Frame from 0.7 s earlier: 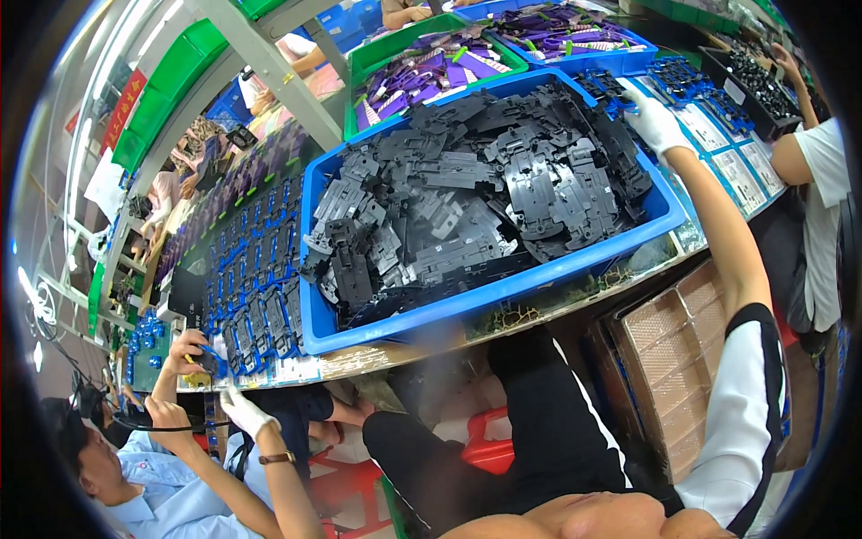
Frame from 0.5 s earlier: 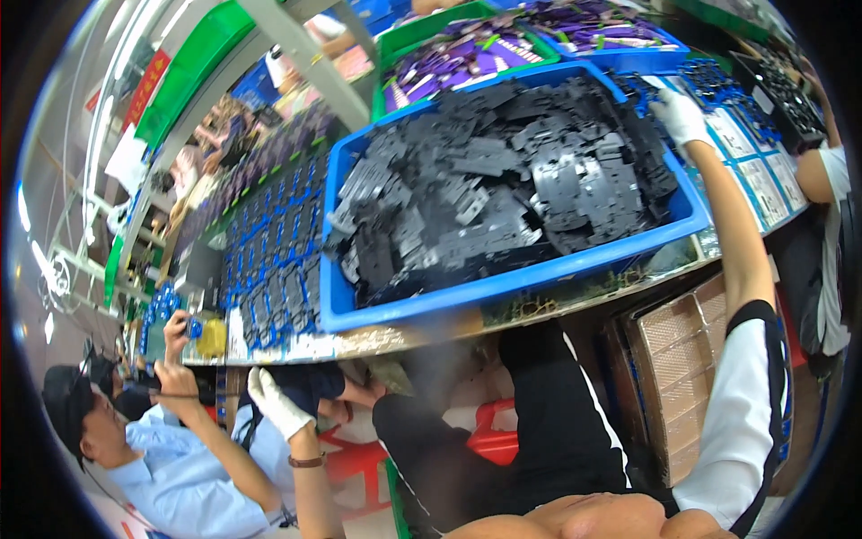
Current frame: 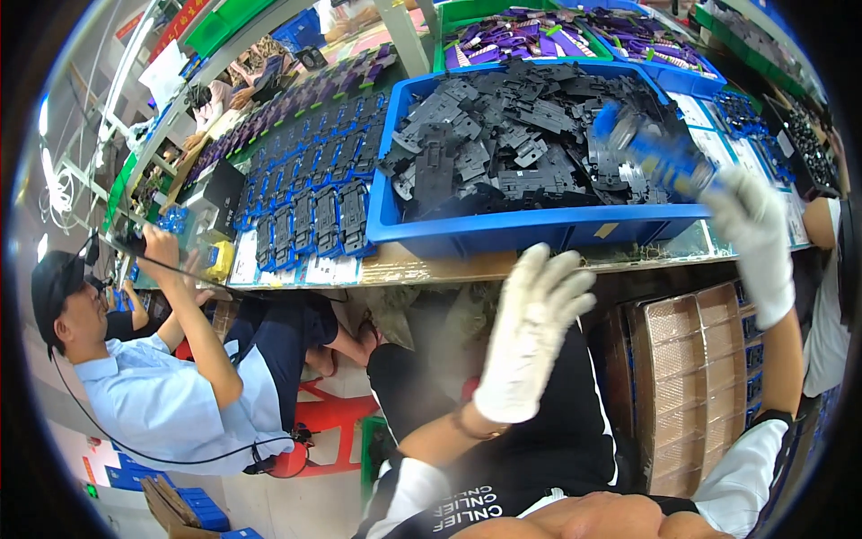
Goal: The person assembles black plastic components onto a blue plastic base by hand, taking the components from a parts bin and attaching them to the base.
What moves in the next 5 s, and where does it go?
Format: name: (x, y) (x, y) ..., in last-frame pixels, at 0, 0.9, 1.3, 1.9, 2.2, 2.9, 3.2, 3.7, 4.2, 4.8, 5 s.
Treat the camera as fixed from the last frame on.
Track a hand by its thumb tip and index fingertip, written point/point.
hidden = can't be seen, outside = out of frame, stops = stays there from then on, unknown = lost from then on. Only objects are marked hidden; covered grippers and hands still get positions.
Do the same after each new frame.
blue toy car base: (653, 151) (479, 340) (486, 347) (494, 332) (489, 330) (482, 344) (467, 344) (339, 335) (240, 253) (250, 247) (250, 247)
black plastic chassis plate: hidden hidden hidden (579, 245) (491, 329) (483, 346) (468, 346) (334, 335) (240, 252) (250, 245) (250, 245)
left hand: (519, 304)/(538, 253) (427, 346)/(472, 314) (422, 351)/(477, 318) (436, 345)/(483, 306) (436, 357)/(480, 310) (444, 353)/(459, 325) (431, 353)/(446, 323) (340, 328)/(331, 325) (250, 257)/(253, 251) (238, 339)/(240, 334) (256, 361)/(259, 357)
right hand: (709, 196)/(710, 193) (649, 129)/(629, 86) (648, 198)/(639, 172) (582, 321)/(560, 277) (504, 367)/(473, 336) (500, 392)/(512, 325) (491, 386)/(503, 328) (480, 388)/(481, 346) (720, 259)/(719, 248) (732, 140)/(740, 128) (731, 136)/(738, 133)

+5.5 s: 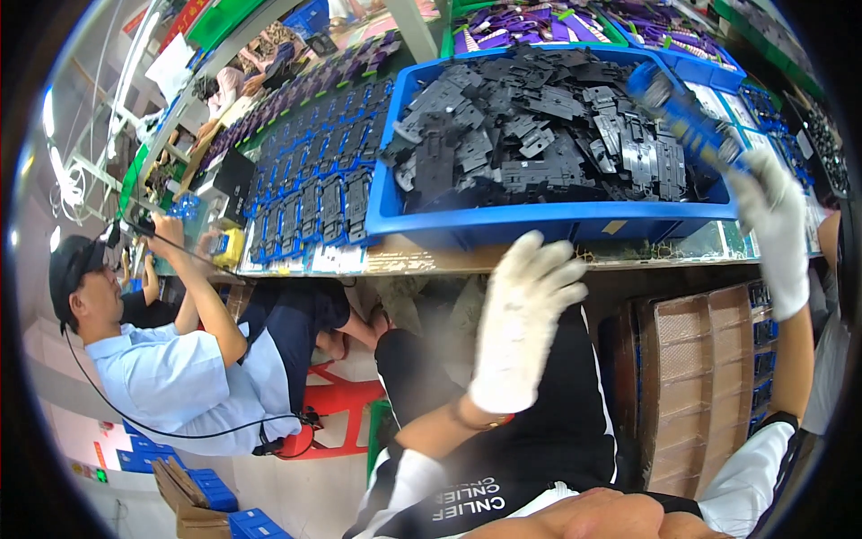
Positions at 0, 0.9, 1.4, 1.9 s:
blue toy car base: (687, 119) (413, 345) (429, 354) (432, 349)
black plastic chassis plate: hidden (598, 36) (594, 113) (571, 104)
left hand: (503, 288)/(539, 245) (366, 348)/(408, 308) (378, 349)/(422, 315) (381, 351)/(430, 308)
right hand: (740, 184)/(741, 173) (595, 50)/(602, 58) (623, 134)/(566, 89) (587, 144)/(557, 89)

